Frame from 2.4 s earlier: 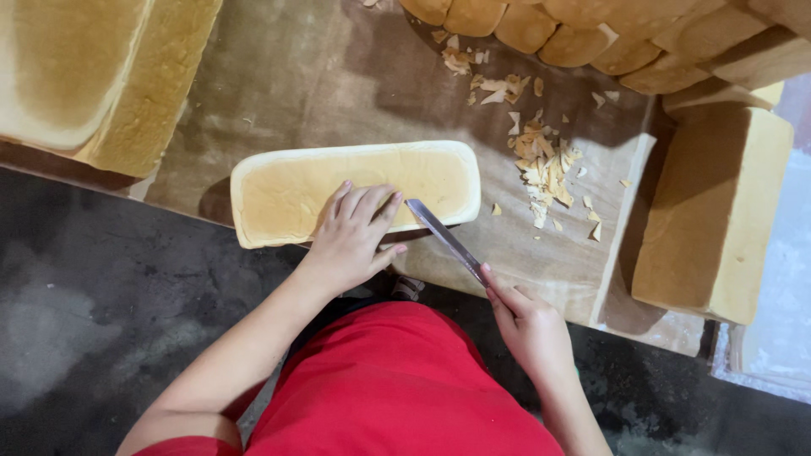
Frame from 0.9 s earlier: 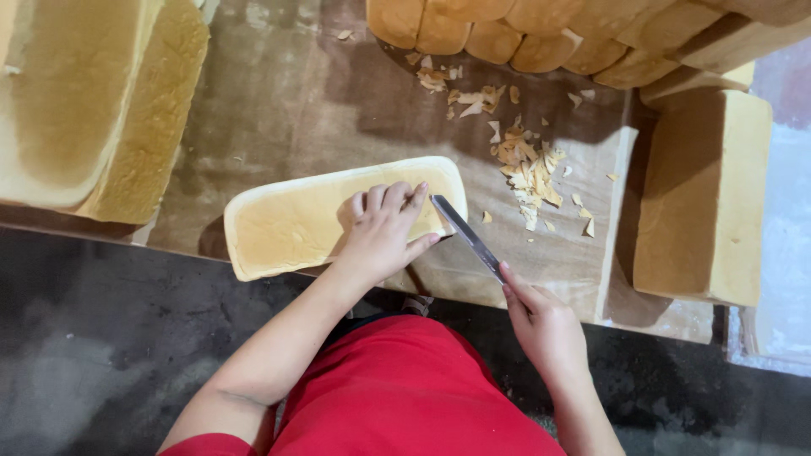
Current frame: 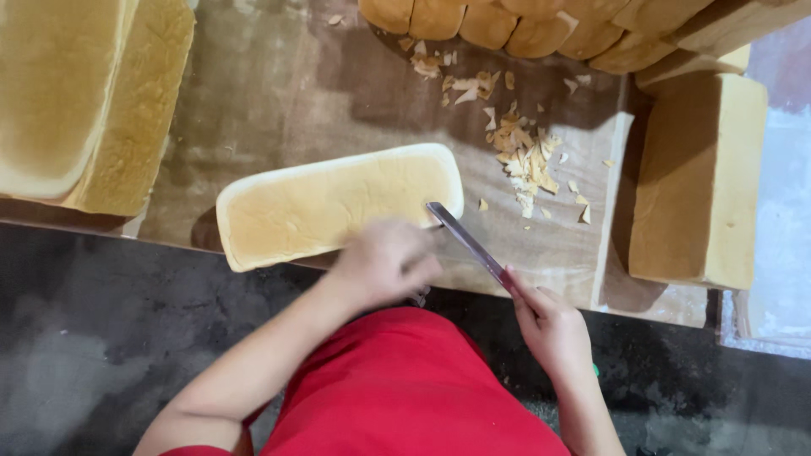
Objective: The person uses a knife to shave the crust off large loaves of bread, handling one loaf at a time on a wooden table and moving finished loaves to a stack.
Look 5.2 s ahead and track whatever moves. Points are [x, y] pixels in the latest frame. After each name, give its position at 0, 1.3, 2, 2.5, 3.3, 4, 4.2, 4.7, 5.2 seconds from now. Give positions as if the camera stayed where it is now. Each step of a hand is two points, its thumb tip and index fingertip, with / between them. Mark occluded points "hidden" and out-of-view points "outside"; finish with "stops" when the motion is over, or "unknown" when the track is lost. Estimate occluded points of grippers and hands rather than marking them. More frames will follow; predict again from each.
long knife with yellow and green handle: [492, 265] [489, 255] [506, 211] [479, 178] [499, 221] [536, 226] [546, 225] [522, 235] [486, 250]
golden bread loaf with white-rimmed top: [338, 206] [338, 206] [338, 206] [356, 224] [341, 227] [419, 308] [289, 216] [311, 253] [307, 257]
left hand: [434, 282]/[434, 250] [432, 248]/[414, 183] [380, 301]/[401, 236] [286, 264]/[247, 196] [279, 283]/[203, 195] [421, 337]/[372, 181] [209, 244]/[182, 190] [314, 308]/[265, 278] [261, 312]/[181, 247]
right hand: [515, 298]/[510, 269] [506, 289]/[506, 264] [502, 234]/[502, 230] [493, 198]/[487, 182] [506, 241]/[502, 220] [527, 237]/[521, 226] [541, 248]/[536, 228] [520, 247]/[516, 224] [416, 281]/[430, 215]

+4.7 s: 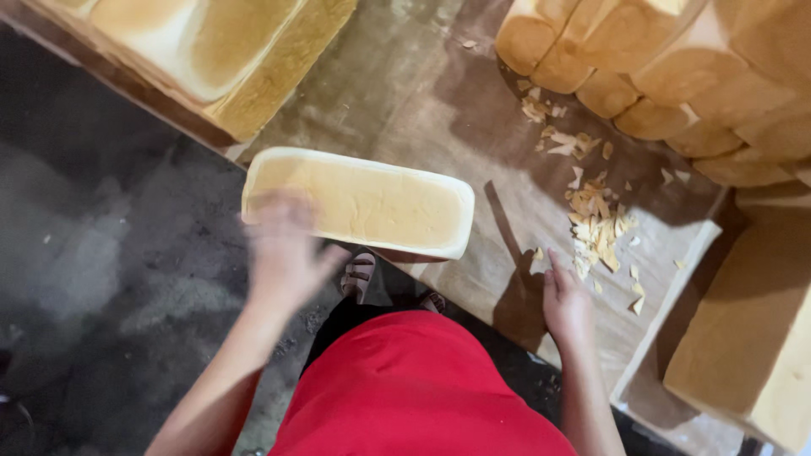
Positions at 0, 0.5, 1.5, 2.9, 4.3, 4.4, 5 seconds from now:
long knife with yellow and green handle: [565, 243] [535, 232] [535, 232] [535, 232] [572, 249] [511, 231] [596, 293]
golden bread loaf with white-rimmed top: [359, 203] [345, 190] outside outside stops
golden rectangular bread loaf: [750, 329] [750, 329] [750, 329] [807, 329] [374, 165] [394, 166] [491, 239]
left hand: [341, 253]/[311, 208] [296, 237]/[253, 152] outside [542, 283]/[590, 169] [339, 233]/[314, 88] [368, 237]/[339, 87] [444, 283]/[472, 153]
right hand: [548, 273]/[551, 251] [442, 264]/[477, 208] outside [722, 308]/outside [555, 256]/[574, 258] [500, 252]/[516, 256] [601, 333]/[618, 300]

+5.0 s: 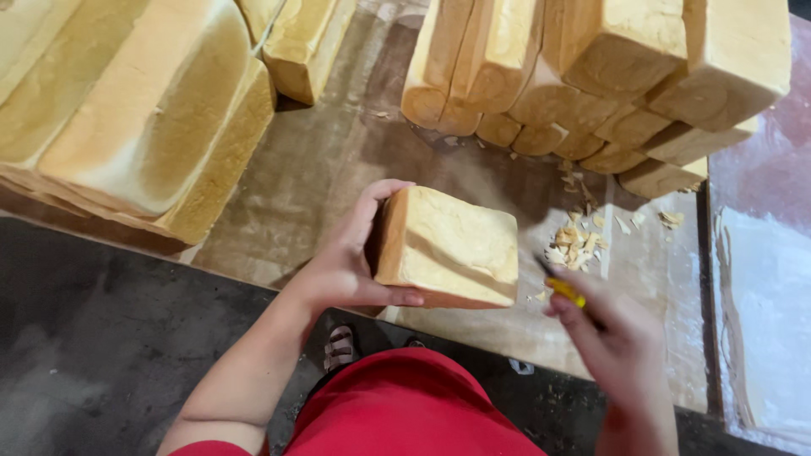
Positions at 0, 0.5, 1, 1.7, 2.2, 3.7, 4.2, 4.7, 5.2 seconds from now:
long knife with yellow and green handle: [553, 275] [481, 252] [457, 279] [508, 242] [487, 197] [539, 215] [509, 216] [543, 215] [567, 219]
golden rectangular bread loaf: [446, 248] [448, 258] [452, 245] [454, 259] [456, 263] [382, 238] [359, 227] [366, 259] [413, 247]
left hand: [422, 303]/[409, 188] [424, 309]/[411, 190] [430, 296]/[415, 184] [431, 308]/[420, 192] [439, 319]/[409, 168] [370, 293]/[342, 183] [395, 259]/[376, 169] [294, 312]/[263, 231] [386, 301]/[375, 175]
right hand: [566, 302]/[568, 271] [528, 299]/[519, 263] [533, 328]/[519, 295] [551, 298]/[543, 268] [457, 214]/[459, 202] [529, 264]/[539, 228] [490, 248]/[481, 230] [493, 259]/[492, 239] [571, 270]/[558, 273]

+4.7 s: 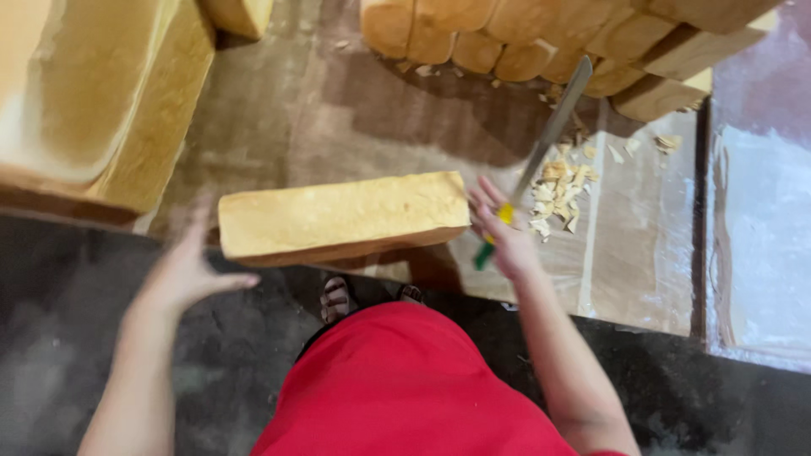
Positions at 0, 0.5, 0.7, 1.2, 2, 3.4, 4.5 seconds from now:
long knife with yellow and green handle: [535, 162] [555, 168] [548, 170] [397, 213] [515, 220] [524, 192] [440, 258]
golden rectangular bread loaf: [345, 219] [360, 217] [401, 194] [444, 205] [424, 214] [312, 206] [318, 208]
left hand: [263, 282]/[220, 196] [342, 275]/[311, 128] [387, 263]/[334, 102] [420, 270]/[393, 142] [405, 280]/[379, 154] [402, 258]/[400, 191] [391, 256]/[371, 204]
right hand: [478, 214]/[477, 192] [560, 224]/[546, 227] [616, 242]/[611, 190] [497, 270]/[467, 232] [565, 266]/[559, 228] [507, 230]/[503, 214] [465, 287]/[461, 264]

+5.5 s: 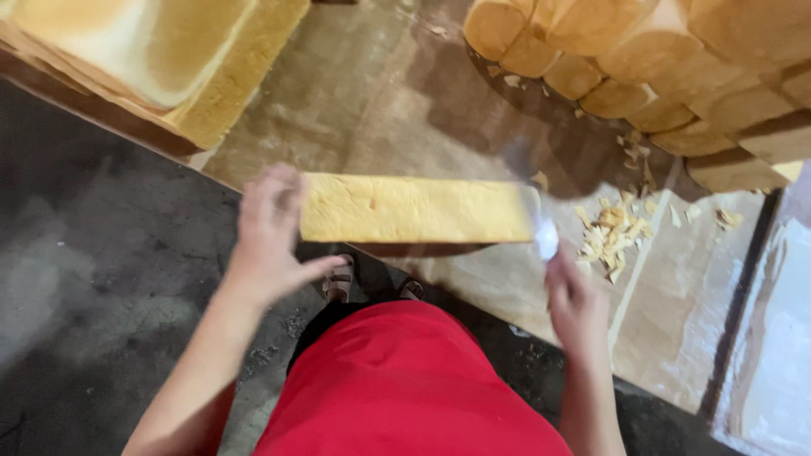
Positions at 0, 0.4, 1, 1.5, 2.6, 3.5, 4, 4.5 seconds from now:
long knife with yellow and green handle: [541, 228] [524, 242] [440, 257] [531, 207] [554, 171] [533, 103] [519, 57] hidden
golden rectangular bread loaf: [416, 210] [424, 208] [406, 197] [403, 196] [392, 182] [377, 163] outside outside
left hand: [341, 263]/[293, 164] [352, 255]/[338, 181] [355, 272]/[358, 249] [334, 258]/[299, 154] [293, 168]/[289, 166] [314, 227]/[263, 131] [344, 30]/outside outside
right hand: [550, 264]/[555, 238] [520, 266]/[546, 234] [477, 291]/[470, 261] [499, 225]/[529, 201] [525, 190]/[529, 170] [482, 163]/[480, 134] outside outside

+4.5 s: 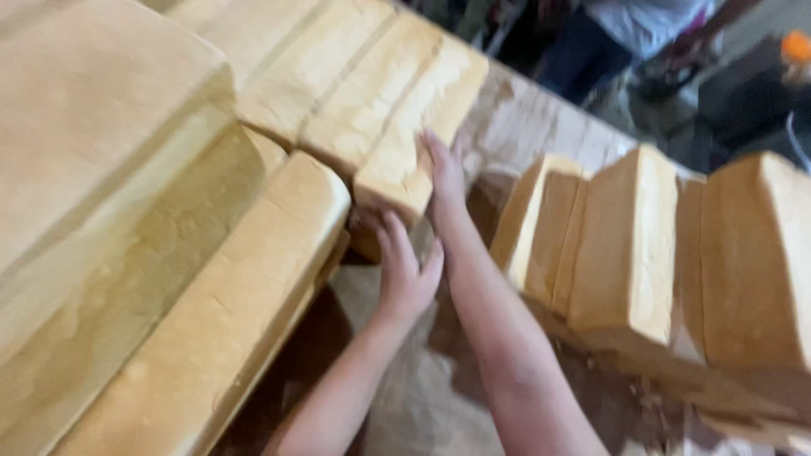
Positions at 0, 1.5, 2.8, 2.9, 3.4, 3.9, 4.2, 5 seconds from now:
golden rectangular bread loaf: [422, 127] outside stops
golden bread loaf with rounded end: [532, 222] outside outside outside outside outside outside outside
left hand: [441, 235]/[373, 195] outside outside outside outside outside outside outside
right hand: [434, 136]/[441, 121] outside outside outside outside outside outside outside

